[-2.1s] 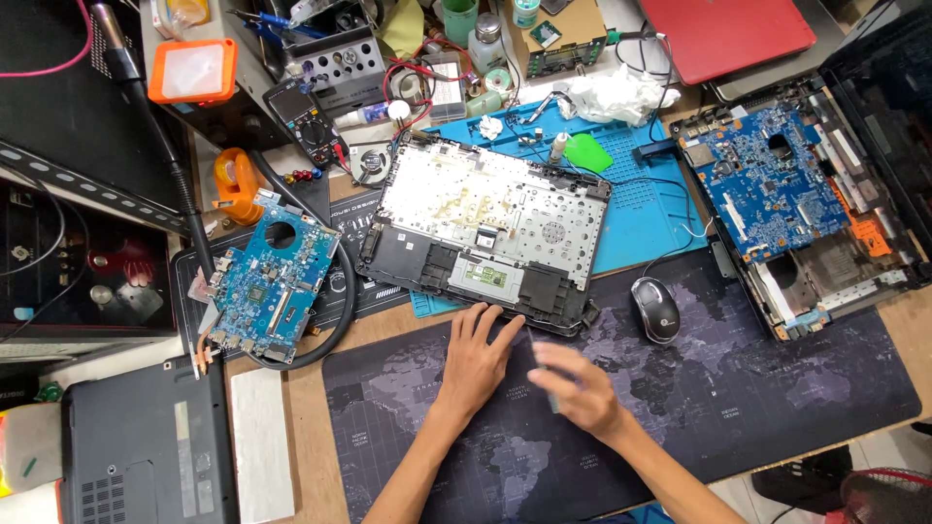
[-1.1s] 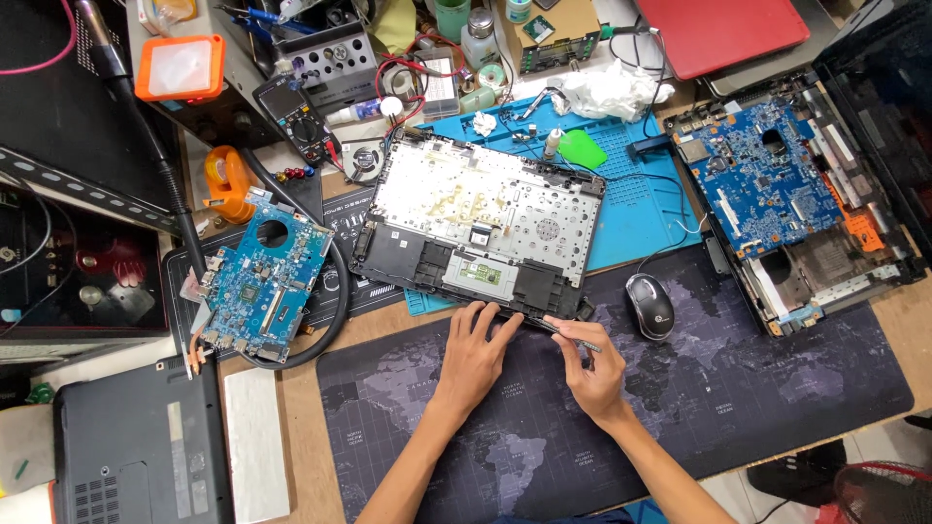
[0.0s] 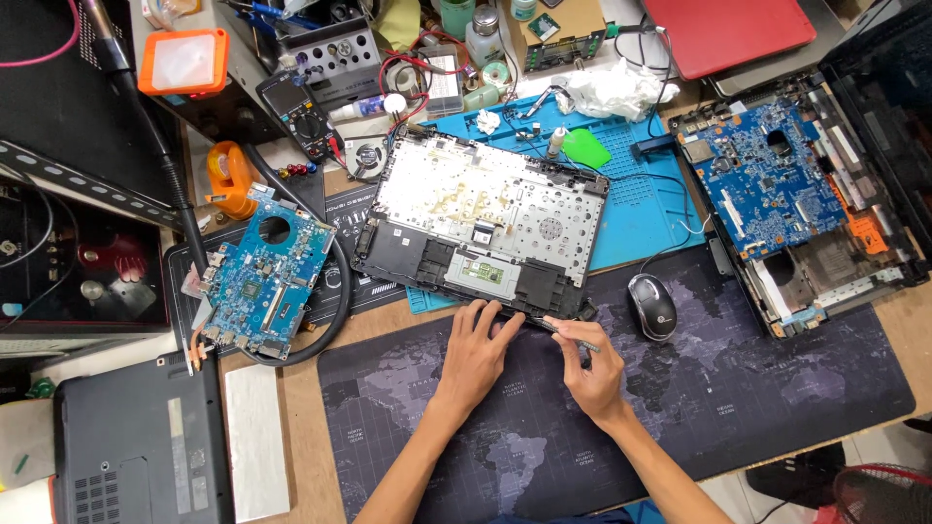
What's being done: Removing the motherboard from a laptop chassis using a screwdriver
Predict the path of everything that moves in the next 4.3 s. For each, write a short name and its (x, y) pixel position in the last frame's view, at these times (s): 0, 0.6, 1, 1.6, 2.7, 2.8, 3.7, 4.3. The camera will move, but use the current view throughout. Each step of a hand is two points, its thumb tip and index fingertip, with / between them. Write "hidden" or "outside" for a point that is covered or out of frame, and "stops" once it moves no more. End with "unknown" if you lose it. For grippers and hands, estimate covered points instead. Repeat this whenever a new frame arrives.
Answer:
metal tweezers: (568, 336) (613, 303) (598, 311) (605, 310) (601, 301) (600, 301) (604, 292) (596, 292)
left hand: (498, 327)/(520, 317) (511, 330)/(529, 321) (519, 334)/(535, 325) (520, 333)/(536, 324) (533, 336)/(554, 325) stops
right hand: (554, 329)/(558, 332) (608, 305)/(596, 300) (579, 312)/(594, 296) (569, 319)/(574, 306) (572, 310)/(577, 287) (570, 307)/(572, 285) (574, 300)/(575, 283) (574, 300)/(575, 286)

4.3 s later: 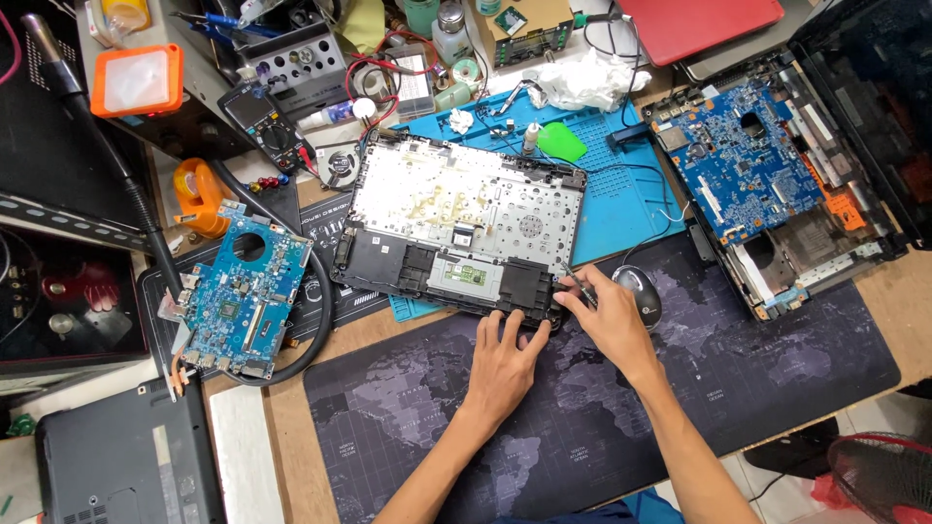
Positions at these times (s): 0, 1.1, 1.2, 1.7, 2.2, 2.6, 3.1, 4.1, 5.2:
black laptop chassis with silver keyboard plate: (462, 227) (460, 230) (459, 229) (458, 230) (459, 230) (460, 231) (461, 229) (474, 236) (460, 294)
metal tweezers: (581, 288) (583, 285) (582, 286) (586, 280) (585, 280) (584, 281) (576, 285) (585, 264) (574, 247)
left hand: (522, 336)/(544, 325) (527, 334)/(551, 307) (528, 334)/(551, 308) (531, 336)/(553, 305) (529, 333)/(552, 299) (528, 331)/(553, 298) (521, 332)/(534, 298) (358, 202)/(342, 189) (350, 323)/(327, 314)
right hand: (560, 298)/(559, 283) (558, 297)/(557, 279) (557, 298)/(556, 283) (564, 291)/(566, 286) (563, 291)/(565, 288) (560, 288)/(566, 282) (562, 289)/(575, 274) (562, 258)/(581, 236) (546, 243)/(560, 246)

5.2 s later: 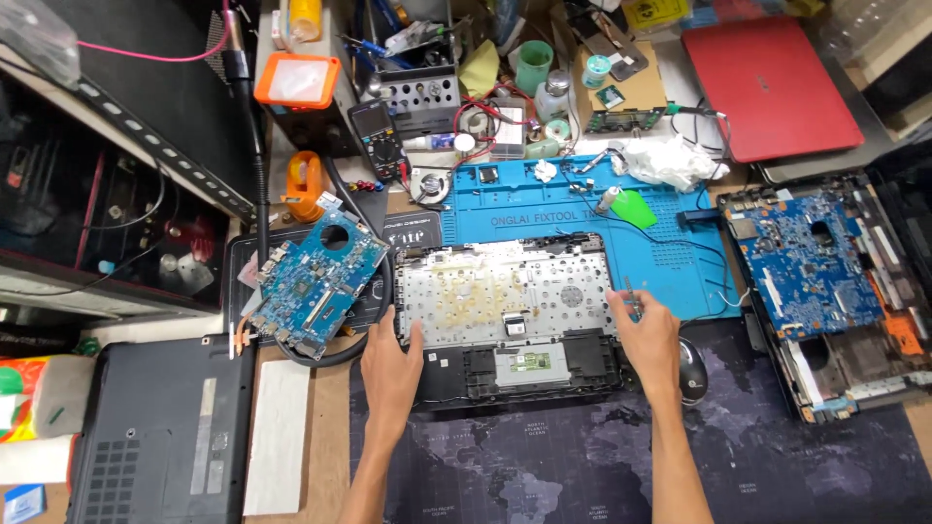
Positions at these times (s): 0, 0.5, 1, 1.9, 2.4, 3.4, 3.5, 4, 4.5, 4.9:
blue motherboard with round cutout: (319, 279) (319, 279) (319, 279) (319, 279) (319, 279) (318, 269) (318, 270) (361, 265) (451, 282) (470, 273)
metal tweezers: (633, 303) (618, 302) (506, 337) (471, 345) (490, 330) (489, 324) (489, 327) (506, 326) (537, 264) (556, 252)
left hand: (413, 322)/(391, 310) (423, 340)/(400, 312) (458, 348)/(468, 356) (441, 338)/(446, 341) (422, 332)/(436, 343) (370, 285)/(330, 231) (369, 285)/(332, 231) (395, 296)/(349, 219) (458, 329)/(486, 246) (465, 304)/(431, 240)
right hand: (609, 292)/(618, 299) (608, 297)/(595, 290) (514, 341)/(521, 336) (475, 353)/(469, 339) (499, 343)/(491, 331) (500, 342)/(493, 328) (500, 343)/(493, 329) (498, 337)/(493, 326) (506, 272)/(508, 255) (527, 263)/(529, 253)

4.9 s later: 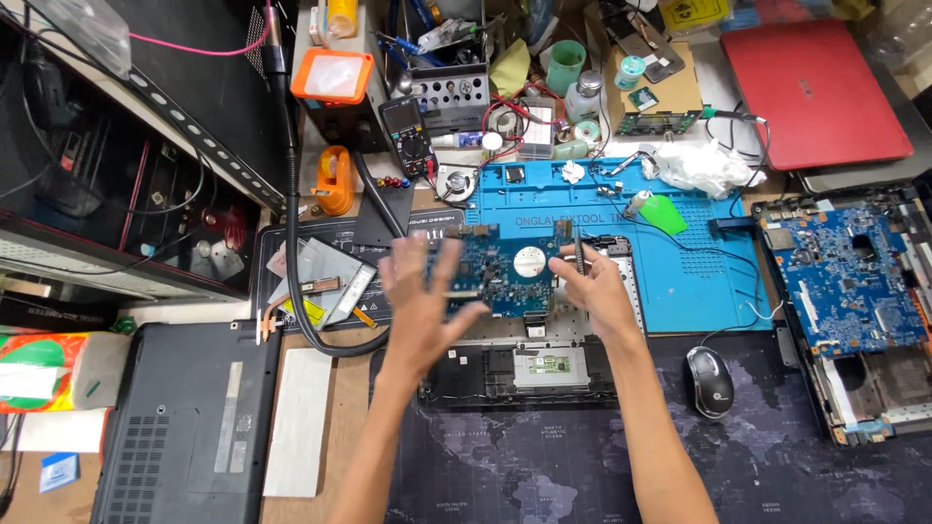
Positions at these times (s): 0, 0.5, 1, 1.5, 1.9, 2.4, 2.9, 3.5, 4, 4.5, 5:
left hand: (486, 304)/(455, 239) (415, 287)/(416, 264) (419, 297)/(418, 274) (415, 301)/(414, 278) (414, 302)/(416, 280) (416, 301)/(418, 284) (416, 302)/(417, 281) (416, 303)/(417, 281) (414, 324)/(417, 327) stops

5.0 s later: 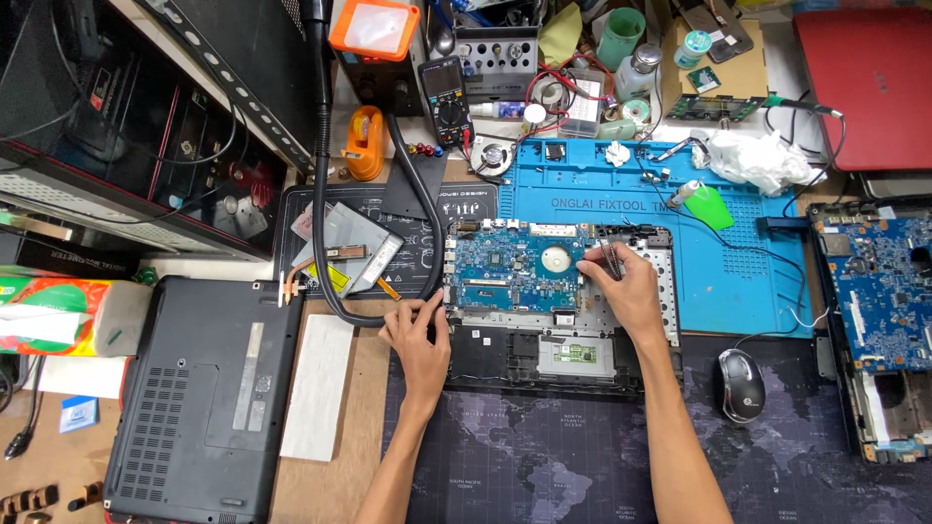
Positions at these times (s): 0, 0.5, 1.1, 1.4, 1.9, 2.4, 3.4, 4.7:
metal tweezers: (610, 259) (613, 257) (647, 257) (694, 256) (694, 256) (707, 253) (498, 320) (484, 314)
left hand: (438, 307)/(446, 298) (433, 305)/(445, 299) (443, 309)/(449, 292) (457, 310)/(459, 281) (465, 309)/(466, 274) (460, 313)/(457, 272) (447, 304)/(461, 285) (440, 307)/(460, 308)
right hand: (577, 264)/(585, 259) (582, 261)/(587, 252) (625, 242)/(617, 250) (691, 250)/(682, 265) (690, 247)/(678, 266) (702, 242)/(686, 257) (504, 329)/(498, 318) (498, 321)/(490, 317)

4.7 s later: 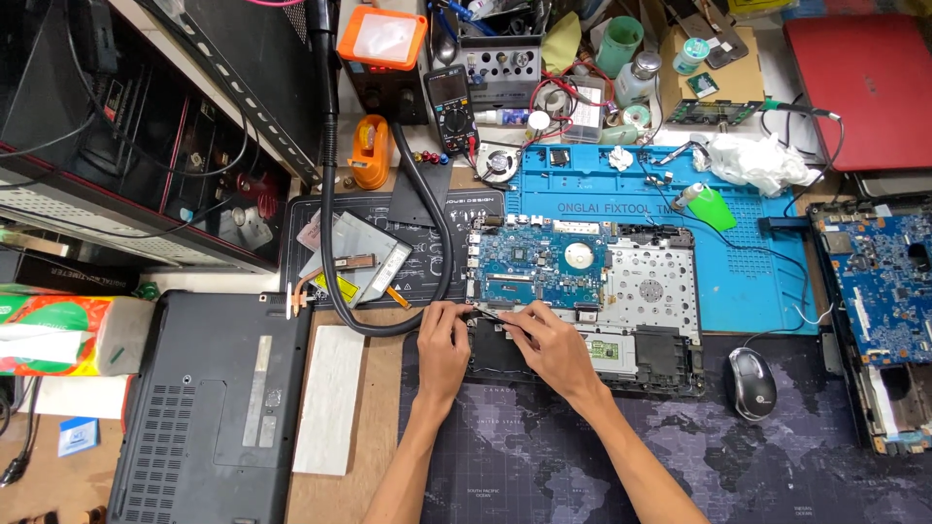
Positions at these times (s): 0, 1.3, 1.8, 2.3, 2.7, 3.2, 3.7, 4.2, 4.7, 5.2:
metal tweezers: (497, 319) (495, 314) (494, 312) (496, 312) (496, 312) (496, 312) (498, 311) (500, 313) (635, 270) (623, 279)
left hand: (452, 313)/(473, 314) (457, 315)/(474, 312) (462, 315)/(473, 311) (462, 305)/(467, 308) (463, 303)/(473, 298) (467, 307)/(478, 294) (467, 307)/(478, 294) (462, 308)/(476, 291) (484, 309)/(486, 289) (501, 320)/(499, 294)
right hand: (511, 326)/(503, 321) (511, 322)/(503, 317) (510, 322)/(502, 316) (510, 320)/(501, 315) (510, 321)/(502, 317) (510, 321)/(499, 316) (507, 320)/(498, 314) (517, 322)/(506, 317) (632, 281)/(631, 265) (617, 286)/(616, 271)

